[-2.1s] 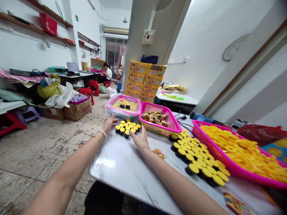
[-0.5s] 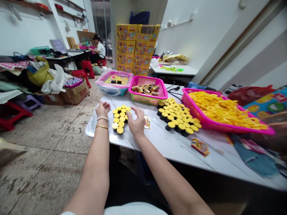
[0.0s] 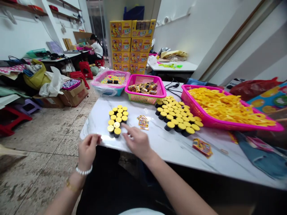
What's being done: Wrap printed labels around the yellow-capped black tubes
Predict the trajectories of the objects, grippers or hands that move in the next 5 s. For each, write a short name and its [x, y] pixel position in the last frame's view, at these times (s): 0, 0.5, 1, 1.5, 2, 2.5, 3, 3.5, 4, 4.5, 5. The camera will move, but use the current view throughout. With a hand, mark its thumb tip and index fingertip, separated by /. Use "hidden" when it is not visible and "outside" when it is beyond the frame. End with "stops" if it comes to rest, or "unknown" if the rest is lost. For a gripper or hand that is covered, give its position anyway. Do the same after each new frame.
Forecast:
printed yellow label sleeve: hidden [143, 125] [115, 177] [110, 185] [114, 186] [103, 181] [86, 172] [96, 176] [99, 171] [105, 154] [110, 153]
yellow-capped black tube: hidden hidden hidden hidden hidden hidden hidden [106, 142] [112, 138] [114, 149] [116, 152]
left hand: [97, 134]/[100, 136] [112, 159]/[117, 163] [114, 172]/[113, 172] [107, 181]/[105, 181] [98, 196]/[105, 195] [102, 184]/[103, 183] [83, 170]/[88, 170] [90, 172]/[94, 171] [99, 173]/[97, 174] [103, 153]/[104, 153] [107, 150]/[109, 153]
right hand: [124, 132]/[122, 123] [147, 122]/[146, 125] [120, 172]/[119, 168] [111, 184]/[114, 185] [117, 184]/[120, 193] [105, 184]/[108, 193] [87, 172]/[88, 178] [101, 170]/[99, 176] [110, 139]/[119, 142] [116, 149]/[116, 142] [120, 153]/[118, 148]

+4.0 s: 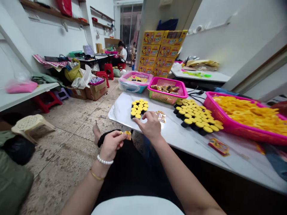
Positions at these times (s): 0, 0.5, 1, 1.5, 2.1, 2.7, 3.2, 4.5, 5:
printed yellow label sleeve: [127, 135] [130, 129] [133, 129] [128, 129] [125, 135] [128, 133] [129, 136] [131, 144] [131, 143]
yellow-capped black tube: [138, 118] [139, 125] [140, 127] [135, 128] [128, 134] [129, 132] [131, 136] [131, 145] [131, 144]
left hand: [129, 134]/[124, 138] [129, 127]/[128, 129] [133, 125]/[132, 130] [126, 127]/[125, 123] [131, 137]/[130, 133] [132, 131]/[131, 131] [134, 133]/[131, 136] [133, 139]/[132, 147] [130, 138]/[132, 148]
right hand: [136, 118]/[143, 122] [141, 125]/[140, 122] [142, 130]/[141, 126] [138, 131]/[137, 126] [134, 137]/[128, 131] [131, 137]/[131, 132] [131, 141]/[133, 140] [135, 149]/[133, 144] [135, 150]/[131, 148]

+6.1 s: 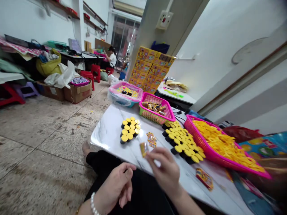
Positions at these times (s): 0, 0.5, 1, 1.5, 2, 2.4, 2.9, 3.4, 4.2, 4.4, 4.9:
printed yellow label sleeve: hidden hidden hidden [152, 139] [134, 184] [128, 182] [124, 181] [123, 183] [118, 176] [119, 181] [120, 171]
yellow-capped black tube: [124, 139] [124, 139] [131, 147] [132, 145] [132, 145] [132, 145] [132, 145] [132, 145] [132, 145] [132, 145] [135, 167]
left hand: [132, 165]/[135, 171] [126, 147]/[121, 142] [133, 150]/[130, 145] [125, 155]/[125, 152] [138, 185]/[133, 185] [129, 179]/[121, 176] [118, 174]/[115, 178] [119, 179]/[119, 182] [120, 178]/[119, 181] [119, 176]/[120, 178] [120, 168]/[118, 170]
right hand: [148, 155]/[147, 155] [154, 138]/[153, 137] [153, 143]/[152, 142] [153, 142]/[152, 142] [139, 184]/[132, 184] [136, 179]/[138, 171] [127, 177]/[126, 186] [125, 176]/[123, 190] [125, 177]/[124, 183] [130, 161]/[133, 162] [135, 168]/[134, 160]

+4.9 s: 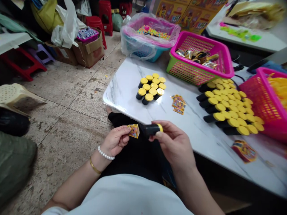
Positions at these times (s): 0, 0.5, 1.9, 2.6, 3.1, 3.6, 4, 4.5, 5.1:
printed yellow label sleeve: [134, 131] [136, 131] [140, 138] [145, 138] [170, 135] [183, 104] [163, 100] [163, 100] [172, 97]
yellow-capped black tube: [152, 130] [147, 133] [143, 139] [147, 139] [171, 137] [184, 105] [160, 102] [160, 102] [169, 99]
left hand: [133, 129]/[132, 130] [137, 126]/[136, 129] [144, 138]/[143, 134] [149, 135]/[143, 141] [170, 133]/[175, 140] [205, 119]/[206, 125] [190, 129]/[184, 134] [150, 120]/[148, 121] [148, 130]/[147, 132]
right hand: [153, 131]/[152, 123] [148, 133]/[148, 129] [147, 144]/[146, 134] [150, 139]/[149, 141] [170, 150]/[177, 138] [202, 100]/[205, 103] [180, 92]/[180, 96] [174, 90]/[183, 90] [168, 100]/[174, 102]

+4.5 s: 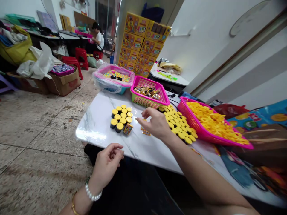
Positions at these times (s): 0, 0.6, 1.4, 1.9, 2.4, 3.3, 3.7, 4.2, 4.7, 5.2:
printed yellow label sleeve: hidden hidden hidden [145, 128] [125, 164] [116, 165] [113, 167] [112, 166] [113, 193] outside
left hand: [123, 150]/[122, 149] [123, 160]/[124, 162] [127, 151]/[127, 154] [125, 152]/[124, 156] [124, 155]/[121, 157] [105, 165]/[107, 167] [101, 168]/[103, 169] [104, 167]/[101, 169] [105, 200]/[103, 196] outside
right hand: [137, 120]/[142, 119] [134, 128]/[138, 130] [147, 128]/[147, 130] [147, 129]/[146, 130] [129, 157]/[127, 150] [118, 161]/[116, 173] [116, 164]/[114, 175] [114, 166]/[113, 172] [113, 192]/[115, 193] outside

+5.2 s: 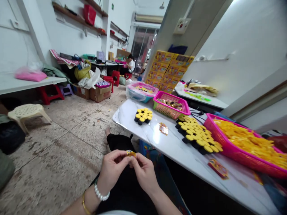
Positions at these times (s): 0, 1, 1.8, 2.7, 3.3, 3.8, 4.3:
printed yellow label sleeve: [131, 154] [131, 146] [131, 148] [136, 153] [134, 157] stops
yellow-capped black tube: [141, 121] [139, 145] [140, 150] [143, 154] [141, 158] [140, 159] [137, 158]
left hand: [131, 156]/[131, 154] [130, 146]/[129, 146] [130, 146]/[129, 147] [135, 149]/[133, 152] [140, 161]/[139, 156] [140, 158]/[139, 153] [143, 158]/[141, 157]
right hand: [130, 156]/[131, 165] [142, 144]/[141, 141] [141, 151]/[143, 146] [145, 156]/[146, 150] [144, 161]/[142, 152] [145, 164]/[143, 158] [140, 164]/[142, 157]

